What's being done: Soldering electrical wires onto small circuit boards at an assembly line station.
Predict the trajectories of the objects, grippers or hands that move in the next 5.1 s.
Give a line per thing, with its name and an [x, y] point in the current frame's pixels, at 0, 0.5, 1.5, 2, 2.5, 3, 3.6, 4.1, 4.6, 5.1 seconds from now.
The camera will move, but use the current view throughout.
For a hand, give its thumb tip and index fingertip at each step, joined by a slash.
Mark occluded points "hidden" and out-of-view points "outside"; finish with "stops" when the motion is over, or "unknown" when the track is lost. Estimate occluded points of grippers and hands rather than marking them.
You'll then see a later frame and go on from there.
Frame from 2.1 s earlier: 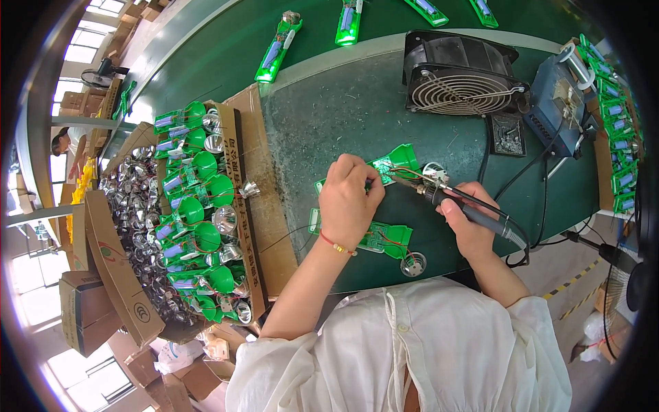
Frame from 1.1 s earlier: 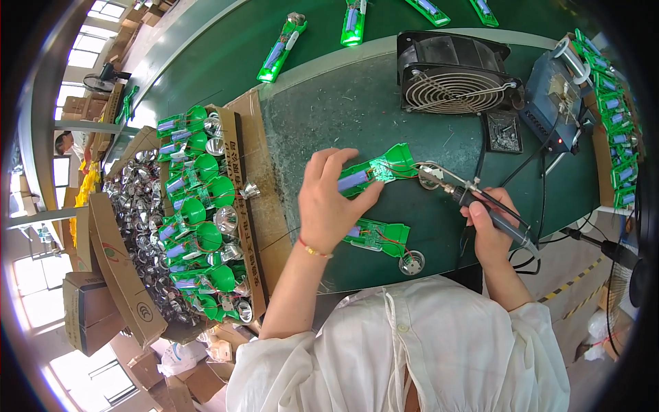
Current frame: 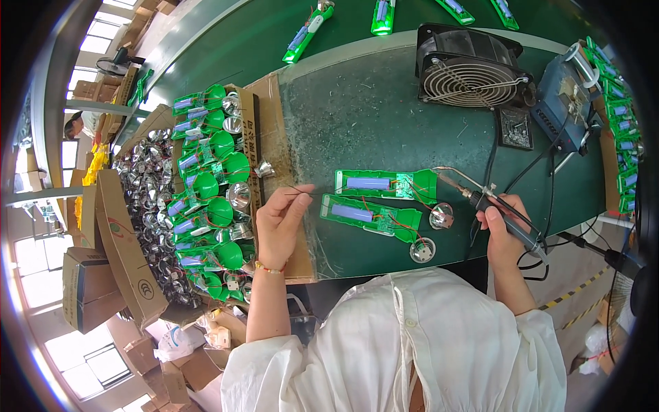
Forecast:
soldering iron with solder feeder: [501, 213] [508, 217] [486, 222] [482, 219] [481, 221] [488, 216] [512, 195] [515, 184] [507, 194] [499, 225]
green flashlight housing with battery and reflector: [386, 184] [394, 182] [397, 176] [394, 176] [395, 175] [397, 174] [346, 99] [274, 28] [299, 36] [299, 36]
green flashlight housing with battery and reflector: [371, 217] [371, 217] [371, 217] [371, 217] [371, 217] [371, 217] [371, 217] [371, 217] [371, 217] [387, 174]
left hand: [306, 196]/[309, 184] [339, 170]/[343, 171] [396, 184]/[396, 177] [398, 185]/[398, 181] [397, 185]/[396, 184] [397, 183]/[397, 181] [345, 121]/[326, 103] [287, 39]/[261, 33] [358, 189]/[368, 140] [372, 186]/[376, 167]
right hand: [490, 206]/[491, 200] [497, 209]/[499, 204] [471, 219]/[476, 211] [464, 214]/[469, 207] [462, 216]/[468, 210] [472, 210]/[478, 204] [501, 188]/[504, 184] [504, 176]/[507, 173] [497, 184]/[499, 182] [491, 215]/[494, 210]

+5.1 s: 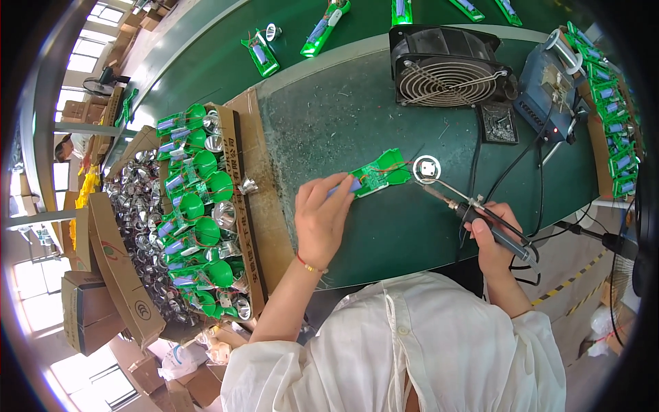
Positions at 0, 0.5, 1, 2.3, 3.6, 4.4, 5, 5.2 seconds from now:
soldering iron with solder feeder: [485, 226] [457, 211] [442, 198] [472, 202] [447, 201] [476, 189] [491, 208] [483, 212]
green flashlight housing with battery and reflector: [364, 180] [357, 171] [349, 168] [351, 172] [355, 174] [361, 172] [255, 55] [265, 49]
left hand: [350, 193]/[351, 174] [357, 177]/[354, 175] [352, 176]/[349, 176] [320, 213]/[330, 203] [359, 180]/[358, 179] [344, 183]/[342, 158] [249, 72]/[227, 73] [245, 79]/[231, 70]
right hand: [476, 215]/[479, 210] [437, 203]/[445, 196] [421, 189]/[426, 184] [458, 193]/[461, 187] [427, 192]/[433, 189] [461, 179]/[463, 175] [479, 199]/[480, 194] [470, 202]/[471, 197]

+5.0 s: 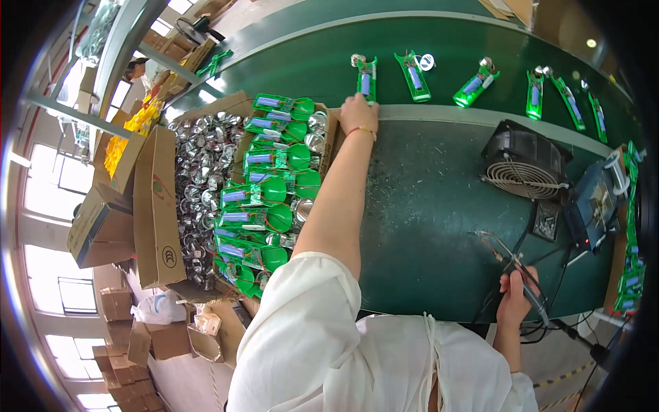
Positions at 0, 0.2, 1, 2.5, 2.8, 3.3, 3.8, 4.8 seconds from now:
soldering iron with solder feeder: [521, 278] [516, 279] [506, 300] [532, 296] [540, 294] [540, 285] [533, 283] [495, 270]
green flashlight housing with battery and reflector: [367, 81] [389, 82] stops
green flashlight housing with battery and reflector: [254, 193] [254, 193] [253, 199] [363, 196] [421, 226] [420, 230] [436, 216] [431, 217]
green flashlight housing with battery and reflector: [256, 217] [256, 217] [255, 227] [351, 222] [417, 249] [417, 263] stops
left hand: [379, 104]/[360, 95] [381, 111]/[369, 96] [262, 239]/[267, 214] [394, 220]/[416, 204] [462, 258]/[466, 254] [419, 249]/[432, 234] [451, 223]/[455, 217] [444, 222]/[445, 218]
right hand: [516, 269]/[517, 266] [510, 269]/[511, 266] [500, 288]/[501, 283] [530, 283]/[528, 280] [539, 283]/[537, 280] [538, 274]/[536, 271] [528, 272]/[528, 269] [484, 258]/[488, 256]

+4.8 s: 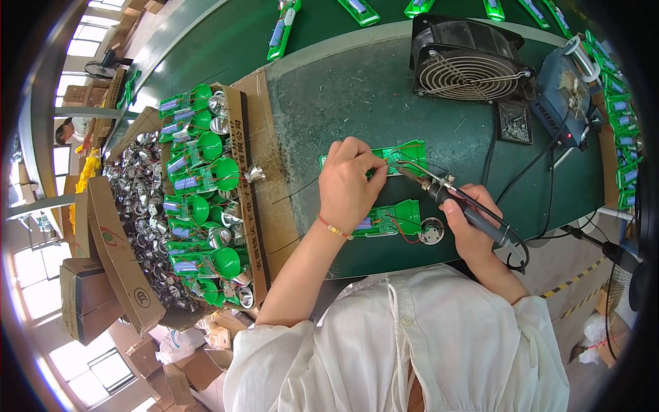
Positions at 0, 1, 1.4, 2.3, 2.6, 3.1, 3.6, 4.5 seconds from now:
soldering iron with solder feeder: [467, 212] [495, 213] [540, 201] [462, 220] [465, 220] [524, 210] [533, 216] [480, 206]
green flashlight housing with battery and reflector: [376, 161] [386, 156] [386, 160] [379, 162] [377, 162] [380, 163] [395, 161] [379, 153]
right hand: [446, 200]/[453, 195] [480, 204]/[484, 196] [535, 195]/[540, 187] [439, 207]/[447, 204] [447, 207]/[455, 206] [515, 198]/[521, 189] [526, 206]/[528, 194] [460, 197]/[467, 191]

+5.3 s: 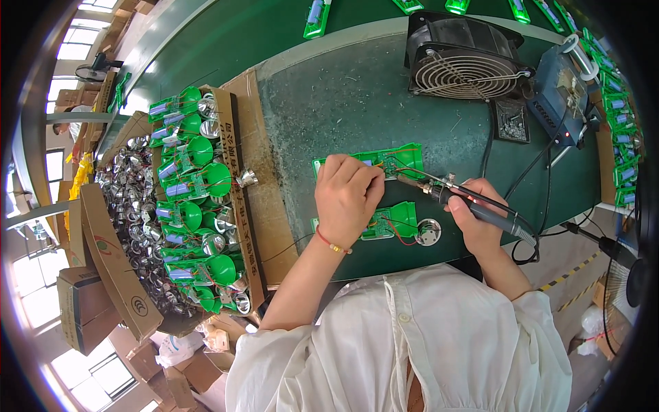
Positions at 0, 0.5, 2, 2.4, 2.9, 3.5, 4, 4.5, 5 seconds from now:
soldering iron with solder feeder: [470, 207] [471, 211] [504, 199] [521, 204] [499, 200] [485, 241] [470, 246] [461, 247] [474, 250]
green flashlight housing with battery and reflector: [371, 163] [372, 165] [378, 160] [247, 24] [283, 41] stops
green flashlight housing with battery and reflector: [371, 224] [371, 224] [371, 224] [371, 224] [374, 222] [379, 197] stops
left hand: [378, 175]/[378, 173] [376, 176]/[377, 174] [331, 178]/[343, 151] [261, 52]/[237, 42] [359, 236]/[364, 192] [387, 210]/[391, 200] [378, 208]/[380, 202] [378, 208]/[378, 207] [379, 210]/[379, 209]
right hand: [450, 196]/[456, 192] [453, 202]/[459, 198] [494, 192]/[495, 184] [509, 191]/[510, 186] [493, 190]/[492, 185] [469, 231]/[473, 225] [455, 239]/[460, 232] [444, 240]/[452, 233] [458, 243]/[465, 235]

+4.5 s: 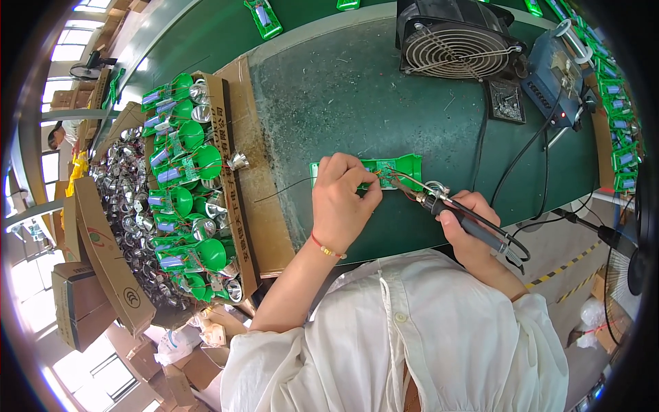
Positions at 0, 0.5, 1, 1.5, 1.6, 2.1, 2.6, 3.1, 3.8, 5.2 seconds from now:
soldering iron with solder feeder: [460, 219] [474, 222] [483, 219] [471, 221] [471, 222] [468, 220] [469, 223] [470, 223] [502, 203] [501, 241]
green flashlight housing with battery and reflector: [369, 173] [368, 175] [369, 175] [366, 173] [367, 173] [370, 174] [369, 175] [371, 173] [372, 170] [211, 35]
left hand: [370, 180]/[369, 178] [371, 183]/[370, 181] [323, 204]/[318, 200] [370, 185]/[373, 176] [372, 185]/[374, 178] [378, 188]/[379, 181] [377, 187]/[376, 181] [379, 185]/[379, 179] [350, 180]/[362, 152] [172, 195]/[159, 156]
right hand: [441, 213]/[449, 205] [457, 214]/[464, 207] [469, 210]/[473, 204] [457, 217]/[462, 209] [456, 216]/[461, 209] [450, 214]/[456, 207] [451, 218]/[458, 209] [452, 217]/[458, 210] [490, 190]/[492, 185] [480, 220]/[481, 214]

